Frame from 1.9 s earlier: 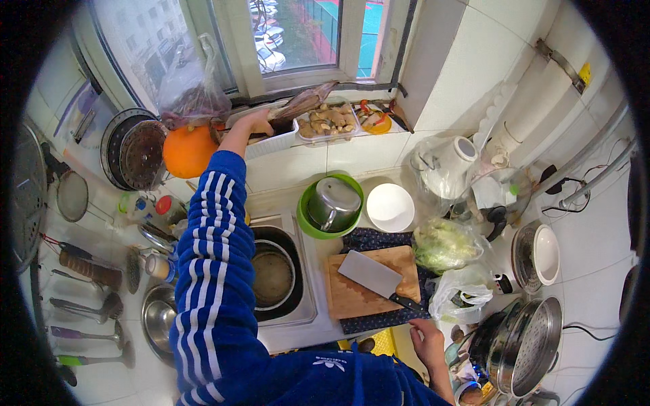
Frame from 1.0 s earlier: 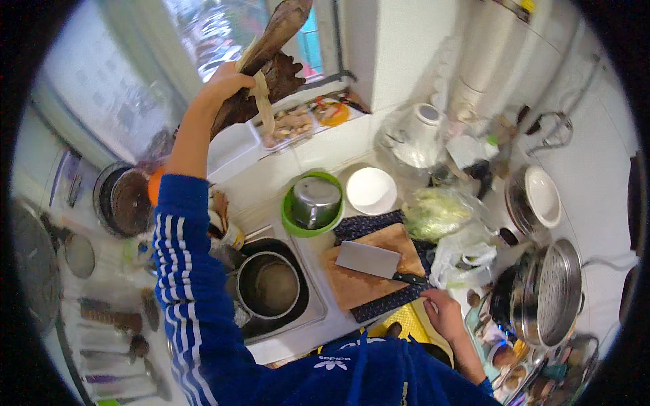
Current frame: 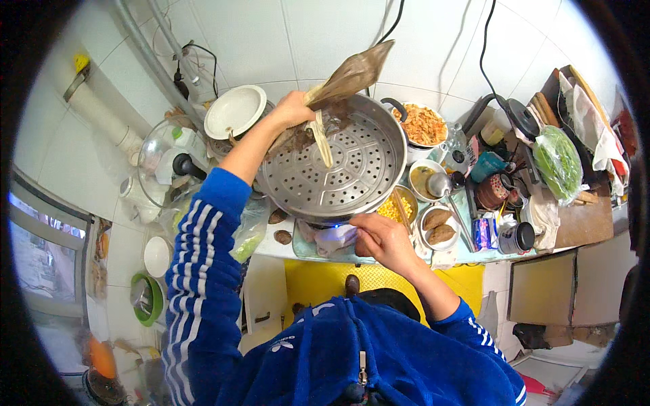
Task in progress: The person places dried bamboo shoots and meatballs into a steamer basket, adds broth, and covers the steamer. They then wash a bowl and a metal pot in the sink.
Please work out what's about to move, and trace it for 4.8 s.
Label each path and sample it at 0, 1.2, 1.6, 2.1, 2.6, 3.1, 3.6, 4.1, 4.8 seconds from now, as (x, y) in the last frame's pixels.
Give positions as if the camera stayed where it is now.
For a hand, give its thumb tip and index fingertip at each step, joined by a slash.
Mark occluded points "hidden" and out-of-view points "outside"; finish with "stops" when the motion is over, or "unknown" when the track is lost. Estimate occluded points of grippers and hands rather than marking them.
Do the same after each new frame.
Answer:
bundle of dried brown leaves: (325, 97) (315, 104) (329, 130) (317, 145) (314, 150) (310, 150) (312, 152) (329, 144) (314, 145)
torn pale corn husk: (321, 137) (325, 133) (336, 193) (337, 182) stops
broad pale corn husk: (313, 94) (311, 101) (328, 127) (306, 137) (305, 134) (284, 116) (297, 111) (294, 117) (294, 117)
narrow brown dried leaf: hidden hidden hidden hidden hidden (317, 151) (317, 151) (334, 144) (323, 124)
left hand: (314, 118)/(313, 107) (317, 126)/(305, 107) (331, 152)/(321, 123) (287, 174)/(279, 167) (282, 161)/(281, 159) (275, 150)/(275, 149) (291, 135)/(294, 131) (318, 161)/(322, 145) (293, 133)/(301, 129)
right hand: (361, 233)/(356, 224) (328, 145)/(327, 146) (334, 184)/(324, 180) (346, 143)/(352, 133) (349, 150)/(353, 134) (349, 149)/(352, 134) (353, 153)/(356, 139) (356, 151)/(359, 140) (354, 137)/(360, 115)

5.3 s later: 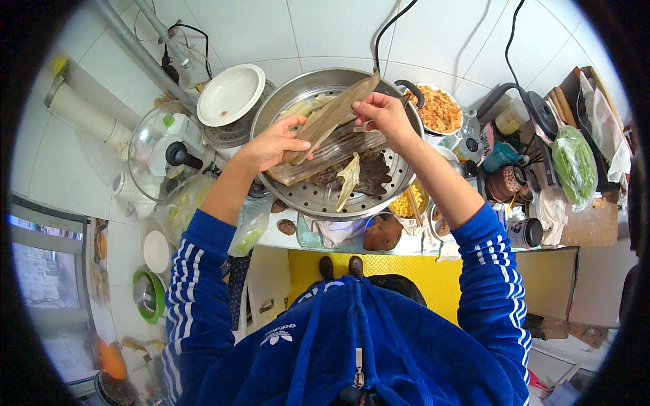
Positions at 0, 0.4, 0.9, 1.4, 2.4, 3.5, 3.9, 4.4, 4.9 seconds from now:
narrow pale corn husk: (317, 121) (317, 121) (313, 136) (322, 131) (379, 110) (330, 112) (316, 138) (317, 149) (315, 155)
narrow brown dried leaf: (333, 117) (376, 89) (363, 119) (375, 117) (403, 83) (380, 147) (335, 132) (329, 128) (320, 128)
left hand: (309, 143)/(313, 126) (289, 141)/(290, 131) (295, 150)/(296, 136) (305, 151)/(307, 142) (363, 120)/(358, 109) (342, 127)/(341, 123) (304, 149)/(300, 129) (309, 165)/(314, 138) (294, 170)/(297, 168)
right hand: (354, 104)/(357, 109) (391, 86)/(389, 82) (380, 125)/(366, 122) (388, 128)/(383, 125) (422, 104)/(420, 83) (351, 126)/(349, 125) (351, 122)/(353, 124) (348, 161)/(352, 153) (360, 154)/(366, 149)

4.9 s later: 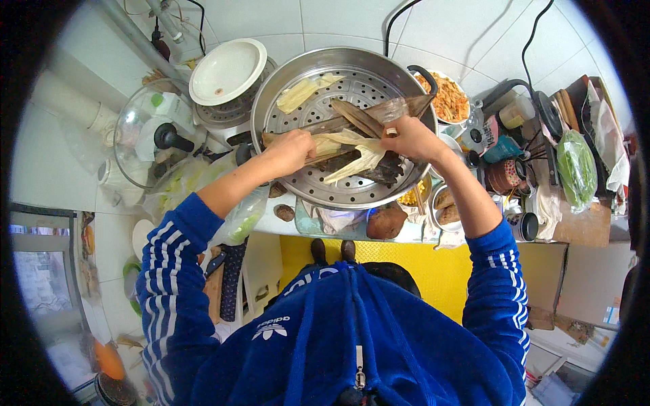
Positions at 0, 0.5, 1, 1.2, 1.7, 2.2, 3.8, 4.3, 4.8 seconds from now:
torn pale corn husk: (364, 159) (368, 166) (369, 155) (370, 157) (390, 156) (403, 163) (405, 168) (427, 174) (482, 180)
broad pale corn husk: (301, 93) (301, 93) (316, 84) (315, 78) (355, 108) (359, 120) (335, 124) (394, 115) (393, 112)
narrow pale corn husk: (330, 142) (335, 145) (317, 141) stops
narrow brown dried leaf: (357, 118) (364, 117) (362, 114) (365, 115) (422, 129) stops
left hand: (305, 159)/(308, 156) (308, 146)/(315, 144) (297, 99)/(300, 92) (300, 96)/(302, 88) (343, 118)/(349, 106) (361, 124)/(372, 115) (324, 112)/(332, 104) (386, 114)/(395, 104) (419, 104)/(420, 97)
right hand: (382, 144)/(387, 139) (386, 150)/(389, 144) (392, 146)/(386, 135) (393, 147)/(390, 136) (420, 151)/(416, 143) (435, 158)/(432, 154) (428, 147)/(423, 147) (453, 151)/(447, 150) (513, 196)/(507, 196)

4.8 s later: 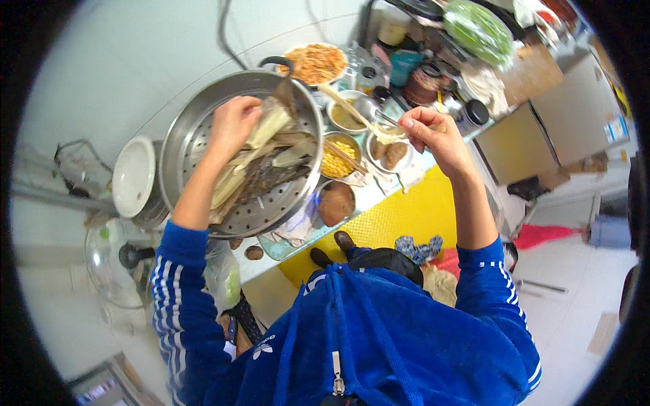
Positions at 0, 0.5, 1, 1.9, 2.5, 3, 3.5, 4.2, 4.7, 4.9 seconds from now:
torn pale corn husk: (374, 127) (503, 179) (542, 202) hidden hidden hidden hidden hidden hidden hidden
large reddish sweet potato: (336, 202) (336, 202) (336, 202) (336, 202) (336, 202) (336, 202) (336, 202) (367, 230) (223, 217) (222, 219)
left hand: (261, 112)/(260, 103) (486, 163)/(488, 157) (547, 171)/(547, 171) (531, 186)/(529, 186) (522, 188)/(519, 189) (513, 201)/(508, 197) (380, 239)/(364, 227) (363, 260)/(356, 236) (213, 234)/(228, 209) (213, 234)/(226, 207)
right hand: (405, 122)/(402, 126) (512, 190)/(510, 188) (543, 212)/(543, 212) (527, 247)/(525, 246) (538, 241)/(533, 249) (509, 200)/(505, 200) (423, 191)/(416, 188) (371, 216)/(364, 203) (377, 216)/(372, 207) (381, 213)/(376, 207)

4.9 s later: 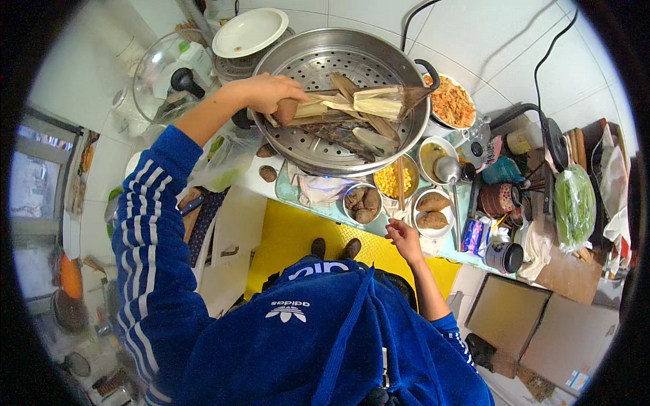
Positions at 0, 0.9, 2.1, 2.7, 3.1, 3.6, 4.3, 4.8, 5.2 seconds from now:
small brown taro: (268, 174) (273, 175) (254, 171) (337, 101) (334, 98) (334, 98) (334, 98) (334, 98) hidden
small brown taro: (266, 150) (266, 150) (251, 196) (280, 170) (308, 147) (352, 114) hidden hidden hidden
small white bowl: (362, 203) (362, 203) (362, 203) (363, 204) (369, 212) (404, 197) (349, 120) (285, 87) (301, 90)
oblong brown taro: (371, 199) (371, 199) (371, 199) (373, 199) (381, 206) (432, 189) (378, 108) (357, 100) (353, 104)
round brown taro: (364, 215) (364, 215) (364, 215) (365, 217) (373, 224) (421, 225) (369, 148) (304, 95) (320, 100)
large hairy brown taro: (352, 200) (352, 200) (352, 200) (354, 199) (359, 206) (389, 190) (332, 111) (263, 85) (280, 87)
left hand: (273, 105)/(302, 99) (278, 181)/(272, 165) (266, 181)/(265, 145) (335, 113)/(333, 89) (353, 108)/(351, 85) (405, 222)/(405, 176) (343, 134)/(340, 110) (269, 97)/(269, 85) (284, 95)/(284, 82)
right hand: (389, 229)/(389, 222) (399, 225)/(396, 219) (380, 206)/(379, 205) (380, 212)/(382, 199) (391, 219)/(392, 206) (445, 211)/(438, 185) (387, 119)/(397, 105) (352, 105)/(364, 96) (338, 90)/(344, 80)

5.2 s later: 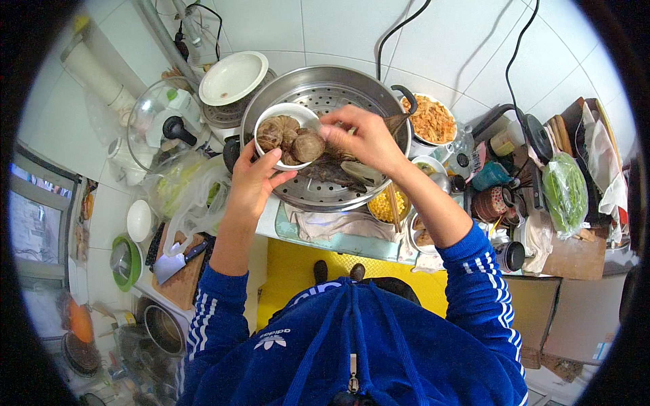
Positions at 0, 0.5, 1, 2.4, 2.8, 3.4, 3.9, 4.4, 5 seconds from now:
small white bowl: (288, 136) (288, 132) (305, 131) (303, 137) (291, 139) (286, 142) (276, 140) (254, 142) (299, 151)
round brown taro: (308, 147) (367, 123) hidden hidden hidden hidden (347, 153) (347, 153) hidden
small brown taro: (305, 134) (306, 131) (325, 134) (322, 138) (325, 118) (325, 130) (325, 130) hidden hidden
large hairy brown taro: (269, 135) (267, 129) (288, 129) (285, 133) (278, 135) (274, 139) (347, 105) (358, 139) hidden
left hand: (275, 150)/(273, 136) (275, 143)/(274, 132) (293, 145)/(290, 131) (289, 149)/(287, 135) (279, 152)/(276, 138) (273, 155)/(270, 140) (261, 151)/(262, 141) (238, 158)/(240, 147) (290, 163)/(284, 142)
right hand: (323, 139)/(327, 127) (366, 131)/(364, 115) (321, 148)/(323, 126) (338, 135)/(340, 122) (335, 132)/(334, 115) (339, 139)/(339, 121) (339, 126)/(341, 95) (360, 161)/(356, 145) (313, 174)/(298, 142)

